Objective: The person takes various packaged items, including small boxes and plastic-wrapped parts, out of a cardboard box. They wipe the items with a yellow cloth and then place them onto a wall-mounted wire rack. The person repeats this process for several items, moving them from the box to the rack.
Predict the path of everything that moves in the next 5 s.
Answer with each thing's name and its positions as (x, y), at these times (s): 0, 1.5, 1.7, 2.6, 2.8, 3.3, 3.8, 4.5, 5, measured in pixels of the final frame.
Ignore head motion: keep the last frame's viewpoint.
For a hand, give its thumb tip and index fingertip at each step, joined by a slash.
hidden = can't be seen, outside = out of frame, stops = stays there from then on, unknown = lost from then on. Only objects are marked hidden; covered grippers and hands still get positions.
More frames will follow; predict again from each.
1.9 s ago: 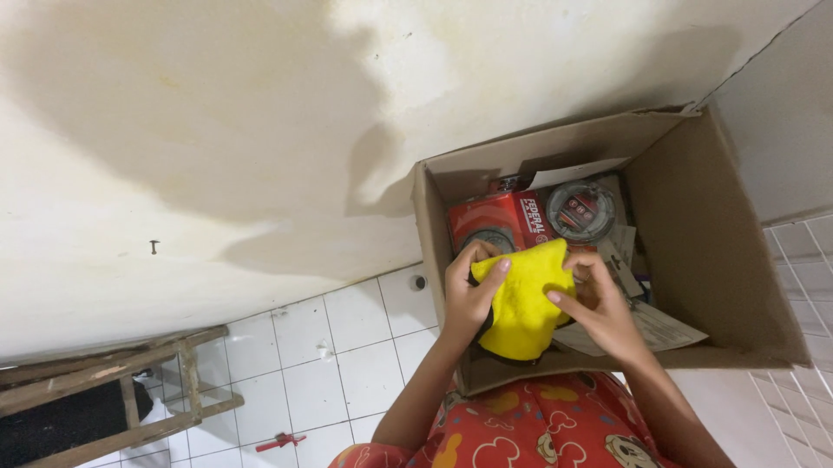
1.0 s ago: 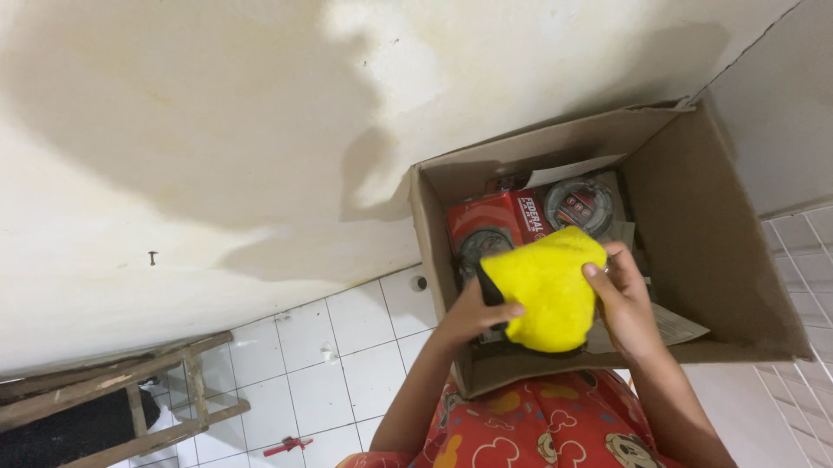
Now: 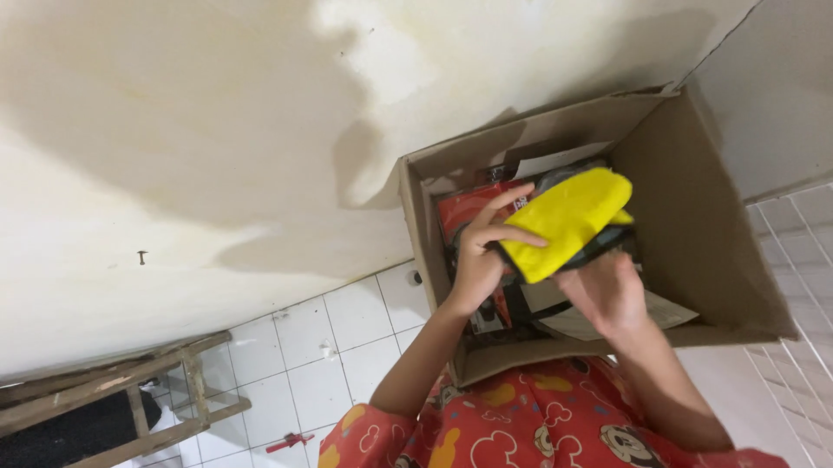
yellow cloth with black trim: (566, 224) (646, 156) (643, 153) (635, 158) (633, 159) (649, 148) (648, 148) (601, 245) (582, 240)
small white and orange blister pack with metal ring: (573, 257) (573, 257) (576, 271) (569, 267) (575, 261) (578, 226) (563, 243) (505, 310) (433, 306)
left hand: (536, 235)/(542, 237) (578, 271)/(581, 251) (569, 260)/(584, 252) (558, 286)/(557, 263) (575, 286)/(571, 268) (577, 245)/(581, 239) (590, 259)/(596, 258) (530, 231)/(531, 217) (497, 232)/(511, 193)
right hand: (636, 247)/(559, 205) (650, 175)/(673, 149) (648, 172)/(668, 144) (640, 174)/(657, 145) (640, 176)/(657, 149) (649, 160)/(669, 137) (645, 164)/(671, 141) (615, 247)/(603, 231) (587, 241)/(585, 230)

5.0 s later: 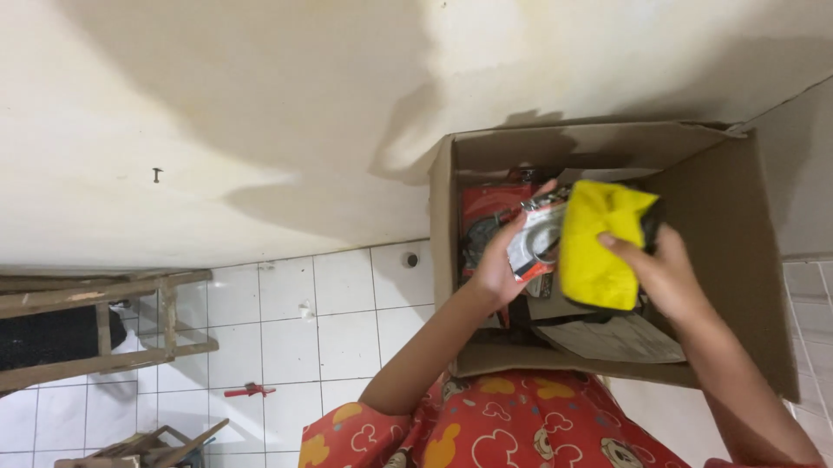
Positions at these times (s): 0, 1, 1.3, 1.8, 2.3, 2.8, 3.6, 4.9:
yellow cloth with black trim: (605, 244) (517, 232) (517, 276) (572, 235) (546, 277) (528, 262) (541, 269) (541, 234)
small white and orange blister pack with metal ring: (538, 238) (538, 244) (523, 230) (536, 246) (518, 228) (525, 236) (528, 240) (534, 258)
left hand: (531, 217)/(552, 182) (493, 193)/(542, 185) (473, 198)/(518, 175) (499, 199)/(546, 198) (468, 193)/(516, 173) (489, 180)/(539, 188) (490, 182)/(543, 196) (511, 201)/(552, 222)
right hand: (611, 246)/(611, 236) (530, 255)/(526, 215) (527, 289)/(523, 262) (568, 247)/(574, 222) (557, 286)/(551, 264) (544, 285)/(535, 251) (553, 287)/(532, 255) (553, 250)/(546, 216)

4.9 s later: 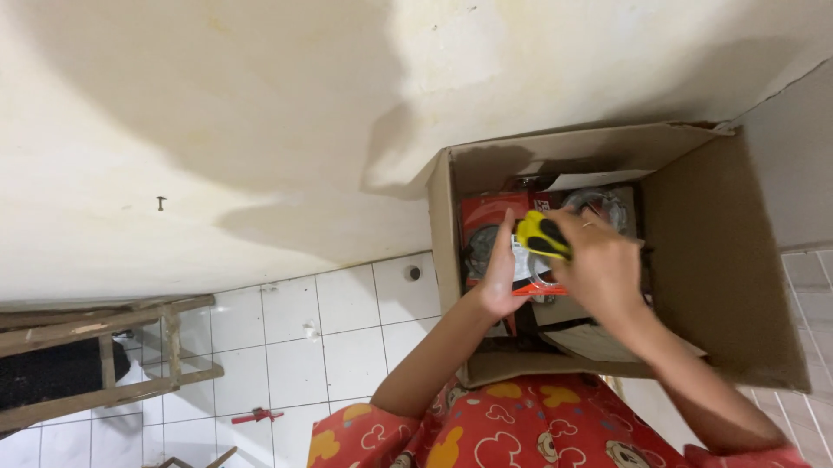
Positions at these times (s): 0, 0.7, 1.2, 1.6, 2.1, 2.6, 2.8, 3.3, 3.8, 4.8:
yellow cloth with black trim: (543, 235) (521, 248) (517, 254) (583, 240) (527, 229) (574, 232) (570, 261) (546, 248) (562, 255) (580, 256)
small white and orange blister pack with metal ring: (538, 260) (541, 212) (532, 210) (529, 216) (548, 234) (538, 231) (525, 219) (532, 223) (548, 226) (551, 238)
left hand: (510, 205)/(553, 223) (505, 184)/(551, 158) (470, 188)/(519, 159) (482, 183)/(532, 160) (502, 187)/(565, 191) (491, 183)/(551, 171) (476, 181)/(533, 163) (490, 184)/(547, 172) (513, 173)/(570, 174) (519, 177)/(572, 185)
right hand: (556, 251)/(546, 217) (528, 255)/(524, 222) (516, 261)/(524, 232) (578, 246)/(594, 220) (534, 240)/(542, 207) (577, 246)/(593, 216) (572, 275)/(582, 240) (559, 265)/(543, 232) (585, 270)/(559, 235) (601, 275)/(574, 239)

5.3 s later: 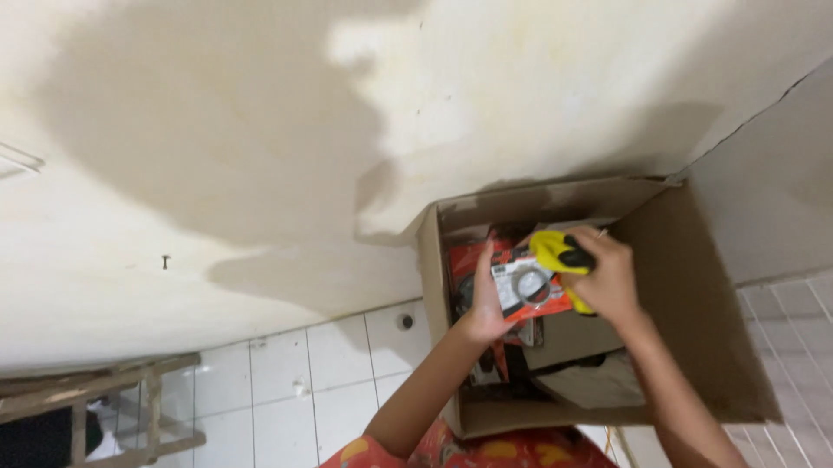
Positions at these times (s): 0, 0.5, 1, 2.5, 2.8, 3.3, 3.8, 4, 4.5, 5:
yellow cloth with black trim: (562, 257) (559, 266) (551, 260) (517, 286) (506, 277) (546, 239) (515, 276) (527, 292) (516, 292) (549, 249)
small white and orange blister pack with metal ring: (530, 286) (528, 290) (519, 285) (525, 277) (533, 268) (531, 281) (528, 277) (493, 258) (498, 260) (513, 233)
left hand: (490, 237)/(534, 245) (490, 242)/(531, 257) (485, 233)/(526, 225) (489, 239)/(543, 240) (498, 230)/(528, 240) (499, 241)/(521, 251) (496, 238)/(528, 235) (454, 241)/(507, 213) (463, 240)/(517, 220) (465, 223)/(477, 227)
right hand: (564, 273)/(562, 239) (556, 279)/(552, 247) (546, 274)/(548, 243) (517, 291)/(515, 262) (513, 280)/(515, 254) (540, 260)/(551, 235) (509, 287)/(513, 266) (517, 301)/(518, 279) (516, 299)/(509, 277) (536, 258)/(543, 225)

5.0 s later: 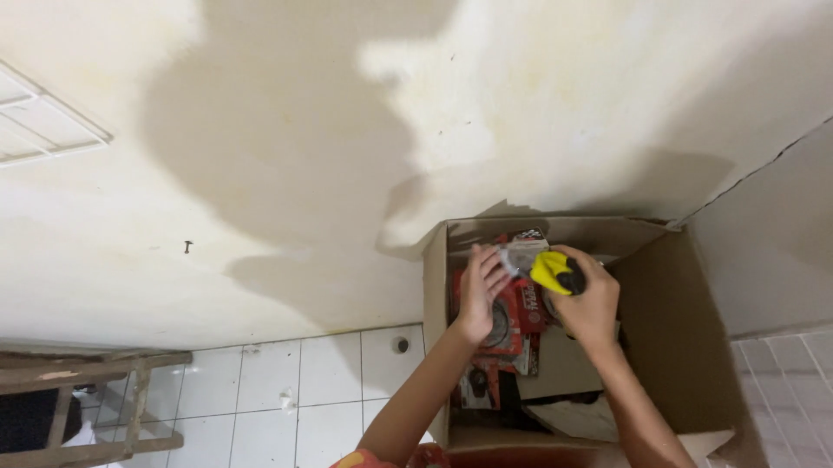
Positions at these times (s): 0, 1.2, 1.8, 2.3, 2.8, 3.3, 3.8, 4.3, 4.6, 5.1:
yellow cloth with black trim: (556, 274) (511, 304) (544, 272) (521, 289) (511, 293) (516, 274) (543, 270) (550, 266) (532, 278) (569, 260)
small white and orange blister pack with metal ring: (523, 256) (515, 268) (519, 282) (537, 276) (521, 269) (532, 283) (531, 297) (539, 306) (528, 303) (514, 280)
left hand: (478, 241)/(488, 249) (463, 247)/(521, 233) (500, 248)/(530, 249) (491, 253)/(535, 246) (489, 247)/(535, 244) (490, 248)/(527, 248) (496, 252)/(541, 246) (499, 262)/(543, 257) (489, 258)/(529, 253) (484, 242)/(523, 238)
right hand: (542, 281)/(552, 250) (508, 313)/(517, 284) (534, 274)/(550, 255) (507, 293)/(522, 269) (499, 296)/(514, 273) (514, 283)/(523, 262) (537, 280)/(551, 261) (547, 275)/(556, 256) (531, 288)/(532, 269) (564, 259)/(573, 243)

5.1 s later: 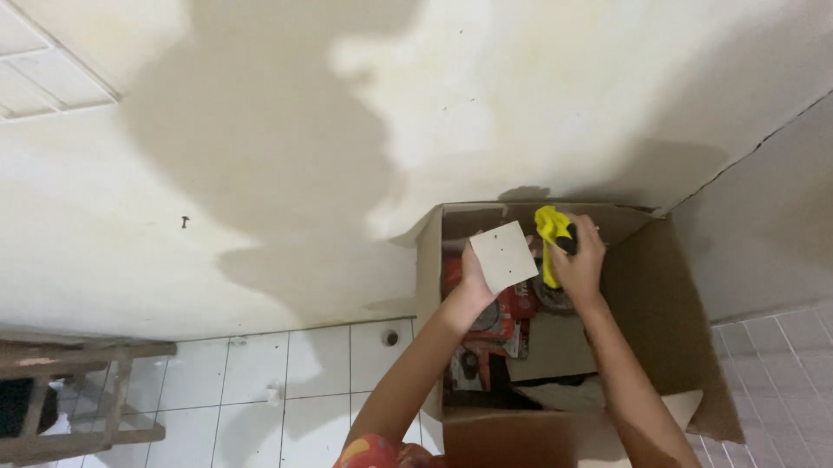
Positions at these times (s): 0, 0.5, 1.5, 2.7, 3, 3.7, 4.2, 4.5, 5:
yellow cloth with black trim: (554, 237) (523, 248) (531, 257) (504, 260) (488, 254) (491, 252) (523, 249) (504, 252) (521, 244)
small white and orange blister pack with metal ring: (502, 256) (504, 263) (498, 271) (502, 250) (515, 245) (521, 246) (497, 252) (495, 241) (485, 240)
left hand: (475, 219)/(512, 217) (493, 232)/(526, 236) (508, 258)/(531, 271) (481, 218)/(507, 229) (481, 225)/(524, 222) (490, 217)/(518, 219) (464, 225)/(497, 224) (466, 215)/(496, 217) (453, 216)/(493, 205)
right hand: (550, 237)/(558, 220) (516, 262)/(524, 245) (525, 268)/(538, 247) (518, 283)/(504, 244) (489, 277)/(491, 242) (495, 264)/(494, 240) (519, 257)/(516, 232) (501, 268)/(498, 243) (518, 258)/(517, 237)

